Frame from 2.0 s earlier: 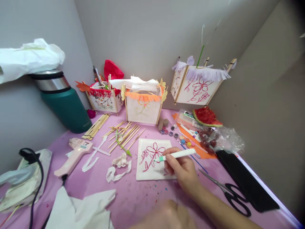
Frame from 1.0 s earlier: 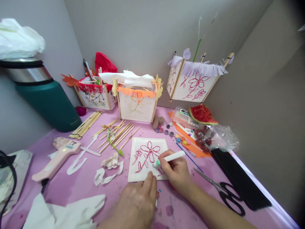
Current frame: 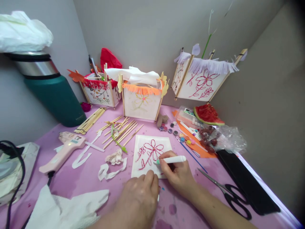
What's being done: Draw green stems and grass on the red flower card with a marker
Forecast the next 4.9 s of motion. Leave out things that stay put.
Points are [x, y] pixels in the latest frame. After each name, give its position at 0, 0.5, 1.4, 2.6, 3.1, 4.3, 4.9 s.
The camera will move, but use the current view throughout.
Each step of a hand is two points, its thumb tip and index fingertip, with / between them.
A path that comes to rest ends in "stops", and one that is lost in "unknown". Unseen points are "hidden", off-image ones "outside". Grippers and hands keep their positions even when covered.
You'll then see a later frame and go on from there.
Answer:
white marker with green tip: [171, 160] [171, 162] [171, 161] [175, 162] [176, 157] [175, 158] [177, 155]
white and green marker cap: [158, 198] [159, 198] [158, 200] [162, 209] [159, 204] stops
left hand: [153, 192]/[157, 184] [151, 193]/[157, 184] [149, 195]/[156, 184] [154, 196]/[162, 184] [150, 198]/[158, 180] stops
right hand: [161, 161]/[159, 163] [162, 163]/[161, 167] [162, 161]/[160, 164] [165, 162]/[163, 166] [167, 157]/[166, 163] [166, 158]/[166, 164] [167, 154]/[167, 159]

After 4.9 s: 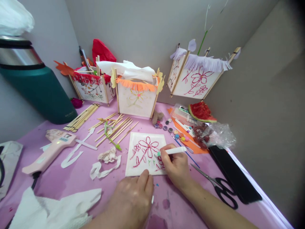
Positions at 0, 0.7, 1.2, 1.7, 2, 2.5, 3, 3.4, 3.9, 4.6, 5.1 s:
white marker with green tip: [172, 151] [173, 148] [169, 150] [172, 150] [170, 150] [171, 150] [173, 149] [171, 150] [171, 151] [177, 147] [188, 146]
right hand: [162, 151]/[162, 156] [164, 148]/[164, 154] [161, 150]/[160, 154] [162, 148]/[162, 154] [161, 150]/[161, 155] [162, 149]/[162, 155] [164, 149]/[163, 154] [163, 150]/[162, 155] [162, 150]/[161, 156] [167, 145]/[166, 151] [178, 144]/[176, 150]

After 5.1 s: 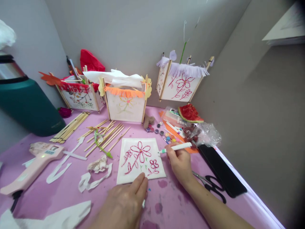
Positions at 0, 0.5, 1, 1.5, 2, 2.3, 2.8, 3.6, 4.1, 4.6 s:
white marker with green tip: [176, 148] [169, 150] [173, 147] [166, 139] stops
left hand: [138, 198]/[148, 180] [142, 198]/[153, 184] [135, 204]/[150, 187] [136, 199]/[149, 189] [133, 201]/[148, 190] [135, 199]/[148, 191] [144, 194]/[150, 189] [153, 200]/[150, 189] [152, 200]/[150, 192] [151, 203]/[148, 194]
right hand: [167, 146]/[166, 152] [161, 149]/[161, 155] [165, 146]/[164, 150] [160, 137]/[158, 142] [159, 138]/[157, 143] [158, 139]/[157, 143] [159, 139]/[157, 142] stops

